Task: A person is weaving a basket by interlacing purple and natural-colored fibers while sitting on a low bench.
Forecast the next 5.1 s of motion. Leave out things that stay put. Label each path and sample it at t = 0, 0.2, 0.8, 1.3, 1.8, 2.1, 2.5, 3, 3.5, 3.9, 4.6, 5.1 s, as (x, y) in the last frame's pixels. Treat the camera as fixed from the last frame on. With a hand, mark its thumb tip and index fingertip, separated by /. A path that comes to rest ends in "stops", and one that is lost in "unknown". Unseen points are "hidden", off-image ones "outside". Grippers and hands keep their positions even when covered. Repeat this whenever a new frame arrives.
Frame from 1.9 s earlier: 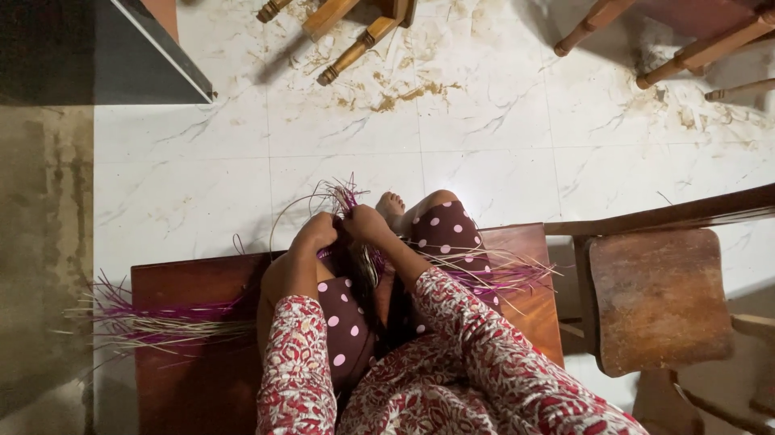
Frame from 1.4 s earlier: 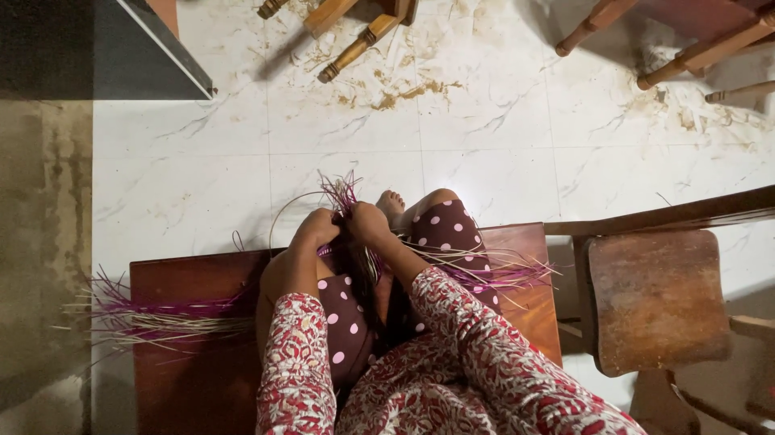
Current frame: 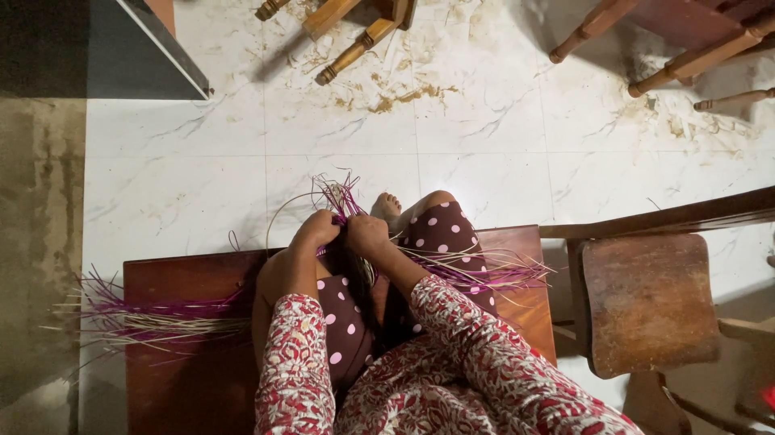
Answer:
right hand: (353, 228)/(354, 230) (353, 228)/(353, 228) (353, 227)/(353, 230) (354, 230)/(353, 230) (354, 230)/(353, 229) (353, 230)/(353, 229) (354, 229)/(354, 229) (349, 229)/(356, 234) (349, 220)/(357, 223) (355, 220)/(362, 223) (345, 232)/(356, 232) (356, 219)/(362, 213)

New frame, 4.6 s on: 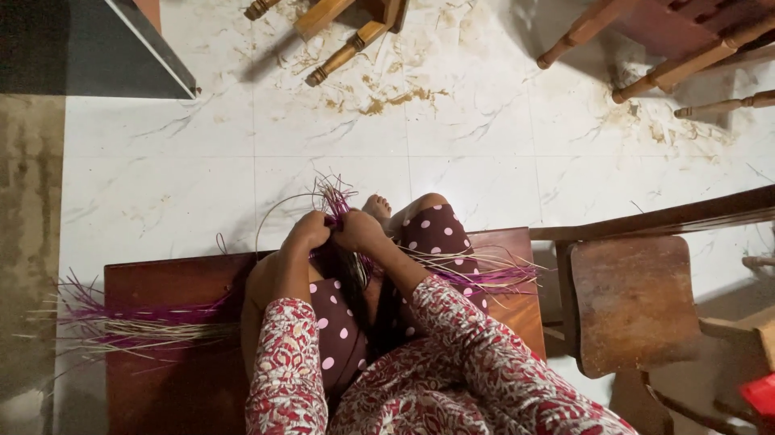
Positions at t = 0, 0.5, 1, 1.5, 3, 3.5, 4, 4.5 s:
right hand: (332, 235)/(344, 234) (343, 222)/(350, 215) (347, 232)/(353, 229) (340, 220)/(345, 219) (338, 232)/(355, 228) (346, 223)/(357, 216) (340, 225)/(355, 220) (346, 228)/(361, 219)

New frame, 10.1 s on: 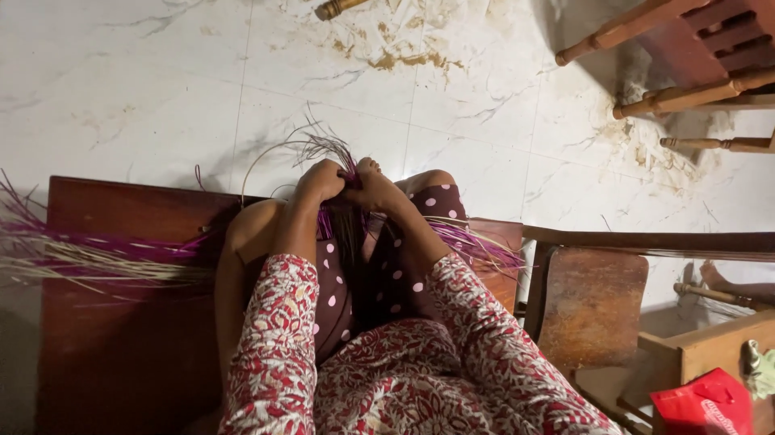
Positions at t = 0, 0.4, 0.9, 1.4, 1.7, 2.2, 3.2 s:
right hand: (341, 197)/(357, 181) (350, 187)/(363, 189) (356, 188)/(368, 189) (351, 198)/(362, 185) (358, 187)/(366, 189) (347, 184)/(354, 177) (358, 188)/(359, 173)

